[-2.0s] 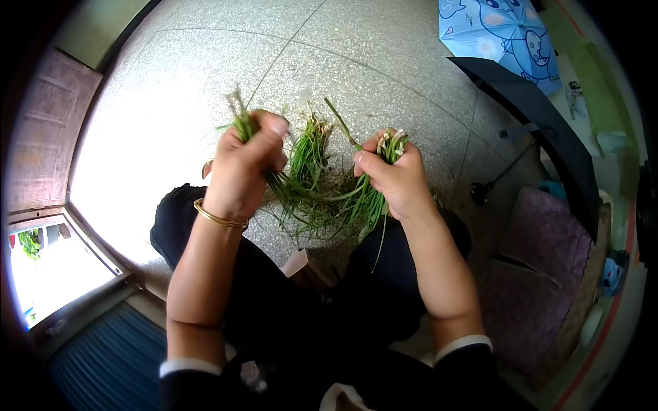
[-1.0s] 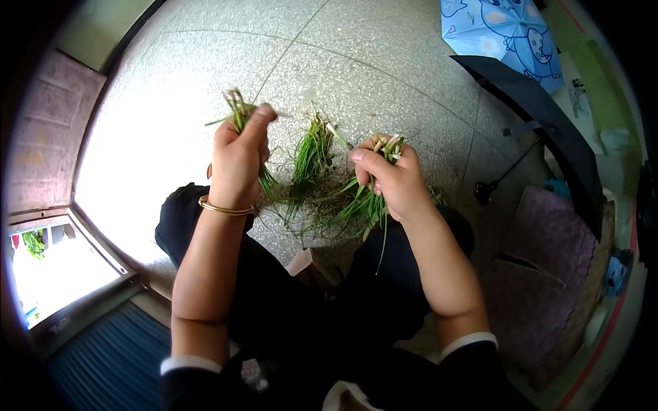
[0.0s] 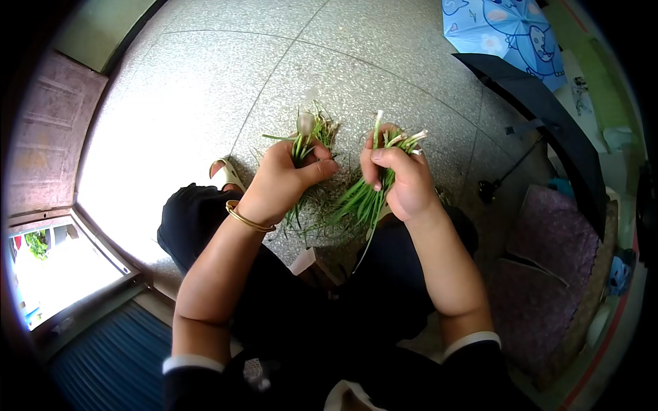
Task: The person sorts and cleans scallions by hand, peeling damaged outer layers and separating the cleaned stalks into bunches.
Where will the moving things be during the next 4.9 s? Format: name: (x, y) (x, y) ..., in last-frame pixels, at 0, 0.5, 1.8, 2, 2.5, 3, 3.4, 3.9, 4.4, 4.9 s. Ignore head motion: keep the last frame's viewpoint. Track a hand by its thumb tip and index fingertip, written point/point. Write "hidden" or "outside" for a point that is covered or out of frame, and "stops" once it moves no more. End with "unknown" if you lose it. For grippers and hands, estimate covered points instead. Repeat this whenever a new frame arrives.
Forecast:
small bunch of unpeeled scallions: (300, 159) (320, 194) (317, 168) (310, 163) (303, 159) (326, 178) (336, 180) (337, 185) (344, 184) hidden
bunch of cleaned scallions: (380, 177) (373, 191) (375, 181) (378, 179) (378, 181) (386, 187) (378, 186) (375, 188) (366, 197) (377, 183)
left hand: (334, 166)/(328, 158) (344, 206)/(347, 204) (322, 149)/(338, 160) (314, 143)/(328, 150) (321, 157)/(325, 159) (331, 170)/(353, 163) (350, 176)/(353, 179) (341, 164)/(347, 171) (344, 171)/(358, 175) (351, 185)/(364, 181)
right hand: (375, 146)/(369, 147) (344, 180)/(335, 166) (379, 139)/(374, 144) (379, 139)/(373, 145) (374, 146)/(374, 150) (378, 149)/(382, 145) (356, 156)/(356, 156) (364, 150)/(360, 150) (359, 154)/(337, 153) (394, 128)/(379, 134)

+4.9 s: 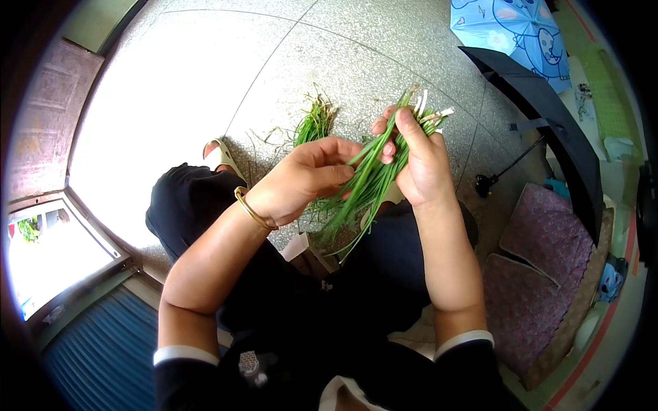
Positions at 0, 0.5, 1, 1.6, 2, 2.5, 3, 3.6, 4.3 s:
bunch of cleaned scallions: (382, 167) (377, 168) (411, 162) (423, 159) (429, 147) (424, 139) (424, 149) (498, 199) (448, 216)
left hand: (355, 167)/(368, 164) (354, 162)/(348, 160) (318, 140)/(314, 141) (347, 176)/(344, 169) (327, 141)/(323, 143) (392, 218)/(385, 209) (346, 157)/(344, 161) (335, 156)/(336, 149) (328, 158)/(327, 156)
right hand: (405, 110)/(388, 116) (377, 121)/(370, 126) (424, 110)/(415, 115) (473, 110)/(458, 100) (502, 115)/(500, 112) (497, 114)/(493, 108) (529, 121)/(503, 131) (545, 197)/(532, 204) (457, 195)/(464, 200)

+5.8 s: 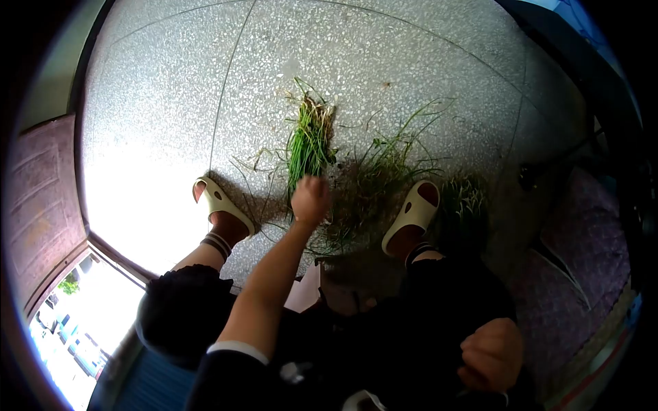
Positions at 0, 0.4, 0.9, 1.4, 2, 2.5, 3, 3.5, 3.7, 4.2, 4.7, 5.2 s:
large bunch of unpeeled scallions: (309, 147) (309, 147) (309, 147) (309, 147) (309, 147) (311, 138) (295, 156) (232, 213) (221, 258) (276, 400) (247, 402) (263, 398)
thin bunch of peeled scallions: hidden hidden hidden hidden hidden hidden hidden hidden hidden hidden outside (378, 406)
left hand: (326, 186)/(321, 184) (302, 140)/(297, 134) (297, 161)/(288, 158) (266, 162)/(263, 156) (321, 163)/(320, 163) (331, 136)/(299, 128) (294, 154)/(295, 150) (216, 179)/(220, 172) (211, 240)/(220, 231) outside outside outside
right hand: (456, 369)/(469, 355) (457, 365)/(469, 351) (459, 369)/(471, 352) (459, 364)/(471, 347) (460, 363)/(474, 347) (461, 362)/(474, 345) (449, 388)/(463, 374) outside outside outside outside outside

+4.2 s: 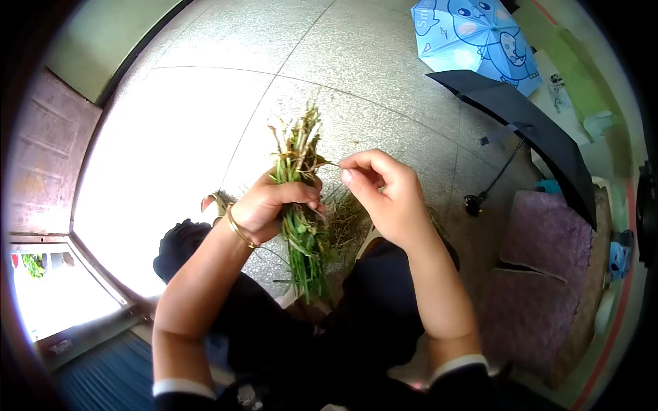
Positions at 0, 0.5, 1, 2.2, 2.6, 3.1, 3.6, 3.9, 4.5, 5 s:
large bunch of unpeeled scallions: (301, 206) (255, 214) (279, 209) (274, 204) (276, 202) (275, 205) (280, 207) (277, 207) (293, 209) (297, 208)
thin bunch of peeled scallions: hidden (295, 177) (364, 172) (313, 188) (324, 191) (314, 190) (312, 204) (316, 196) (319, 205) (316, 208)
left hand: (314, 192)/(319, 180) (284, 194)/(294, 182) (297, 173)/(312, 177) (320, 192)/(316, 188) (321, 198)/(315, 187) (306, 192)/(307, 183) (312, 198)/(313, 194) (308, 198)/(308, 198) (314, 208)/(311, 203) (306, 212)/(308, 207)
right hand: (346, 176)/(344, 168) (308, 161)/(310, 163) (406, 136)/(401, 141) (326, 175)/(326, 180) (343, 171)/(343, 175) (391, 155)/(391, 159) (321, 188)/(321, 187) (363, 150)/(358, 154) (352, 175)/(346, 172) (384, 161)/(393, 160)

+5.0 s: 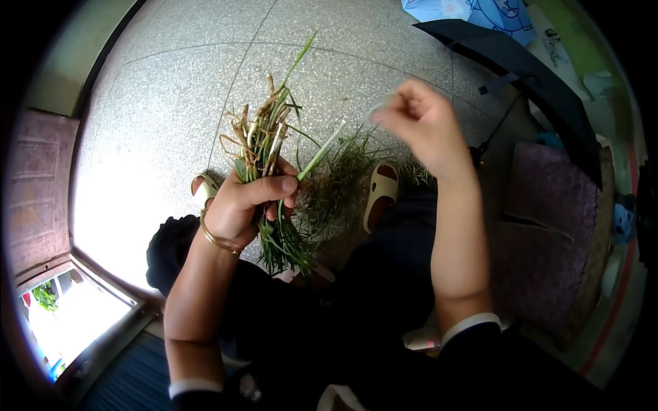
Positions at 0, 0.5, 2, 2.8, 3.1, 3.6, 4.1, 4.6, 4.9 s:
large bunch of unpeeled scallions: (268, 185) (271, 181) (256, 180) (279, 186) (278, 187) (268, 183) (270, 172) stops
thin bunch of peeled scallions: (301, 177) (304, 172) (404, 107) (337, 178) (348, 177) (393, 153) (371, 165) (350, 177) (368, 169)
left hand: (289, 183)/(292, 177) (291, 173)/(296, 170) (273, 154)/(274, 145) (295, 163)/(303, 160) (288, 161)/(300, 156) (291, 162)/(288, 149) (304, 157)/(306, 152) (302, 167)/(302, 164) (302, 172)/(301, 167)
right hand: (377, 113)/(387, 112) (365, 117)/(360, 115) (479, 71)/(463, 62) (300, 139)/(307, 141) (313, 135)/(320, 140) (455, 69)/(444, 79) (366, 104)/(359, 113) (314, 152)/(316, 154) (347, 122)/(346, 123)

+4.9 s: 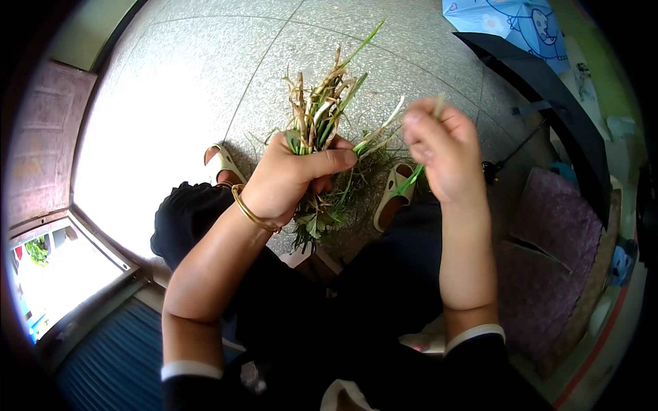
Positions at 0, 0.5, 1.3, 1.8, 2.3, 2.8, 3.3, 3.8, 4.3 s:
large bunch of unpeeled scallions: (315, 156) (320, 160) (313, 155) (314, 152) (323, 158) (331, 168) (324, 163) (335, 167) (308, 161)
thin bunch of peeled scallions: (419, 167) (423, 178) (456, 158) (426, 157) (434, 176) (446, 141) (468, 146) (390, 176) (446, 149)
left hand: (351, 158)/(349, 153) (352, 147)/(356, 151) (351, 154)/(345, 153) (350, 156)/(342, 152) (354, 144)/(350, 147) (363, 176)/(363, 168) (359, 173)/(357, 144) (369, 185)/(366, 147) (318, 110)/(321, 126)
right hand: (408, 116)/(406, 117) (386, 141)/(382, 130) (479, 100)/(479, 108) (409, 139)/(412, 136) (404, 121)/(397, 101) (504, 89)/(490, 84) (518, 94)/(503, 88) (353, 139)/(351, 132) (491, 94)/(481, 99)

